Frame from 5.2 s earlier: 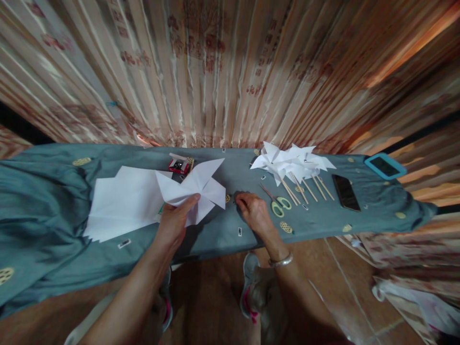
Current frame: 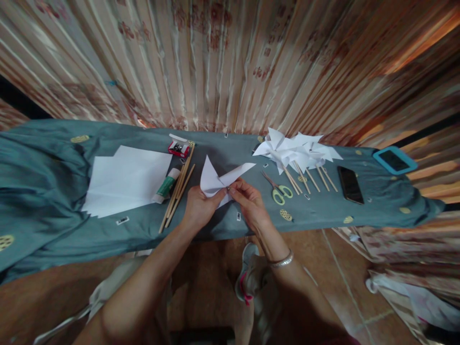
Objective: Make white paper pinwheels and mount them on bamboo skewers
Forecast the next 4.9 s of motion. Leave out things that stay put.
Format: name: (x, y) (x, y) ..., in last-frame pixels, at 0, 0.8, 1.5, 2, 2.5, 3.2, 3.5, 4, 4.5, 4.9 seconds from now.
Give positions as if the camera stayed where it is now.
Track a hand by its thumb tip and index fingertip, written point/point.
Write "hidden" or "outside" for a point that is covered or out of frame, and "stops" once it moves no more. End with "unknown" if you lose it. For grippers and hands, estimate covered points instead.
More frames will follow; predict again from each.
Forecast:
white paper pinwheel: (221, 184) (217, 184) (219, 189) (220, 191) (222, 193) (220, 192) stops
small metal thumbtack: (227, 189) (224, 191) (224, 195) (224, 197) (226, 199) (225, 196) (224, 195) (223, 193) stops
left hand: (226, 190)/(224, 186) (225, 191)/(220, 186) (227, 195)/(220, 190) (229, 199)/(222, 191) (229, 199)/(222, 195) (227, 196)/(220, 191) (226, 195)/(218, 189) (225, 194)/(219, 189) (226, 194)/(219, 188) (221, 192)/(217, 188)
right hand: (229, 190)/(229, 192) (225, 190)/(233, 181) (225, 195)/(228, 185) (225, 199)/(226, 177) (226, 199)/(227, 180) (223, 195)/(225, 180) (223, 195)/(225, 179) (224, 193)/(225, 188) stops

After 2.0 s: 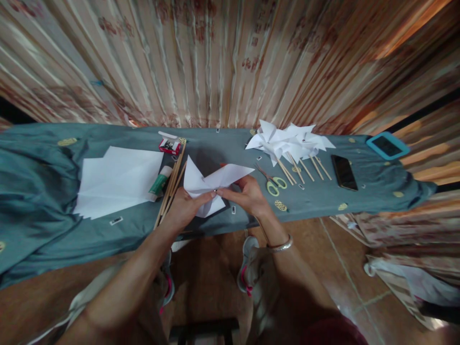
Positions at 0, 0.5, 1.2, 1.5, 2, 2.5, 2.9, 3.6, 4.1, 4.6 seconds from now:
left hand: (220, 192)/(214, 185) (221, 193)/(214, 190) (218, 190)/(212, 186) (217, 189)/(210, 184) stops
right hand: (216, 193)/(217, 172) (217, 193)/(218, 175) (215, 190)/(216, 175) (215, 189)/(216, 174) (215, 188)/(217, 183) (214, 187)/(217, 183) (214, 186)/(216, 185) (213, 186)/(216, 185) (216, 184)/(217, 180) (215, 185)/(218, 178)

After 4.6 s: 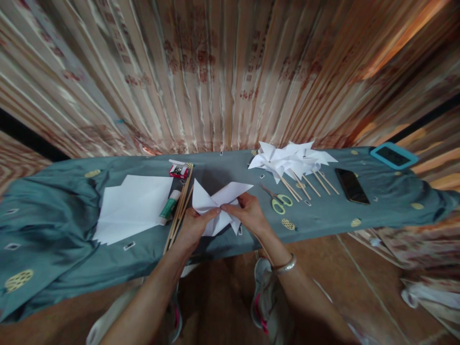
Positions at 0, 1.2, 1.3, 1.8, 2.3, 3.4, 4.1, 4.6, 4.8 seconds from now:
white paper pinwheel: (218, 204) (219, 207) (218, 207) (240, 197) (244, 207) outside outside outside outside
small metal thumbtack: (220, 208) (222, 210) (221, 210) (245, 198) (249, 210) hidden hidden hidden hidden
bamboo skewer: (184, 213) (184, 213) (184, 213) (187, 199) (189, 197) (211, 266) (208, 284) (202, 274) (196, 280)
left hand: (223, 209)/(218, 202) (223, 210)/(218, 203) (224, 211)/(219, 205) (191, 199)/(194, 193) (188, 199)/(192, 192) (214, 274)/(217, 268) (205, 289)/(210, 290) (203, 290)/(203, 277) (196, 299)/(206, 285)
right hand: (222, 207)/(224, 199) (222, 211)/(224, 201) (222, 211)/(224, 202) (245, 199)/(247, 191) (251, 211)/(251, 200) (248, 334)/(219, 339) outside outside/(211, 332) (230, 338)/(205, 327)

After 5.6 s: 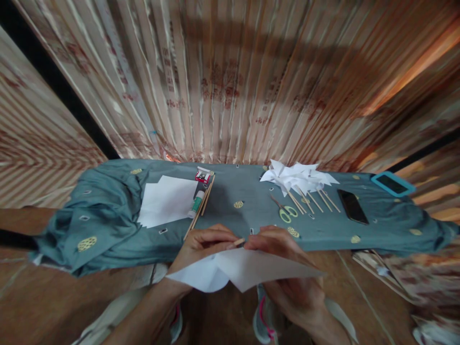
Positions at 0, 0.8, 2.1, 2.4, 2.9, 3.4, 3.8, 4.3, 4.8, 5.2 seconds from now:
white paper pinwheel: (237, 267) (239, 266) (245, 265) (243, 264) (243, 266) (243, 268) (243, 268) (233, 248) (234, 240) (235, 236)
left hand: (238, 246)/(240, 243) (239, 244)/(239, 249) (245, 243)/(246, 246) (248, 244)/(247, 251) (247, 248)/(249, 250) (244, 247)/(247, 244) (243, 248)/(246, 247) (240, 241)/(237, 241) (238, 236)/(235, 235) (237, 235)/(232, 239)
right hand: (261, 259)/(252, 245) (261, 261)/(251, 246) (265, 257)/(255, 244) (266, 257)/(257, 244) (264, 263)/(254, 246) (265, 264)/(252, 248) (265, 259)/(252, 248) (244, 239)/(242, 230) (240, 230)/(236, 226) (239, 230)/(236, 227)

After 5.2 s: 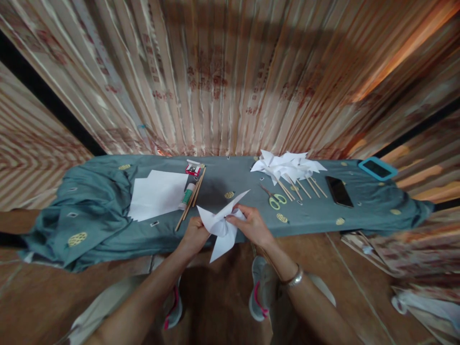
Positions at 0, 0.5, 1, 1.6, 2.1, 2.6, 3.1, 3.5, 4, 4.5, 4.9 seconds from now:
white paper pinwheel: (223, 224) (227, 217) (230, 214) (229, 212) (229, 211) (234, 216) (224, 218) stops
bamboo skewer: hidden hidden hidden hidden hidden (211, 258) (220, 262) (221, 261) (224, 260) stops
left hand: (224, 223)/(220, 227) (227, 222)/(221, 230) (227, 220)/(226, 230) (224, 220)/(228, 229) (230, 219)/(227, 228) (235, 227)/(232, 237) (229, 233)/(229, 235) (230, 230)/(232, 235) stops
right hand: (227, 218)/(224, 216) (230, 213)/(230, 213) (231, 210)/(230, 210) (231, 208)/(231, 210) (231, 207)/(233, 210) (235, 213)/(237, 213) (223, 217)/(228, 215) (225, 217)/(229, 215) (223, 213)/(230, 214) (251, 207)/(248, 207) (242, 216)/(238, 212)

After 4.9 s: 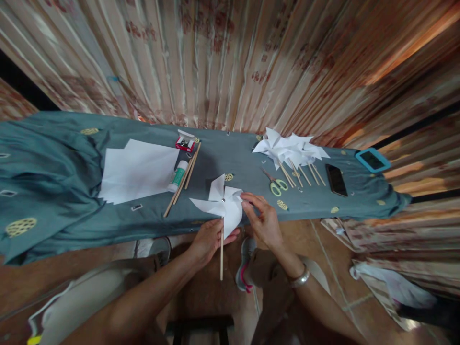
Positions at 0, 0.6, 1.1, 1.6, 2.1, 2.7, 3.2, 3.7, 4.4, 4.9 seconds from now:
white paper pinwheel: (224, 202) (227, 200) (233, 186) (237, 178) (235, 173) (237, 170) (232, 174) (222, 171) stops
small metal thumbtack: (224, 199) (229, 197) (235, 183) (240, 177) (236, 172) (239, 169) (234, 174) (228, 169) (227, 173) hidden
bamboo skewer: (222, 246) (219, 243) hidden hidden hidden hidden (184, 193) stops
left hand: (228, 219)/(232, 221) (234, 217)/(233, 224) (226, 201)/(226, 210) (223, 186)/(228, 189) (221, 180)/(225, 185) (217, 175)/(220, 175) (234, 177)/(229, 174) (228, 172)/(220, 169) (228, 174)/(223, 172) (225, 171)/(218, 169)
right hand: (245, 203)/(239, 198) (236, 193)/(232, 181) (244, 185)/(243, 171) (243, 179)/(241, 175) (238, 173)/(238, 168) (240, 170)/(240, 167) (236, 175)/(235, 173) (239, 168)/(237, 167) (229, 175)/(228, 172) (245, 171)/(245, 172)

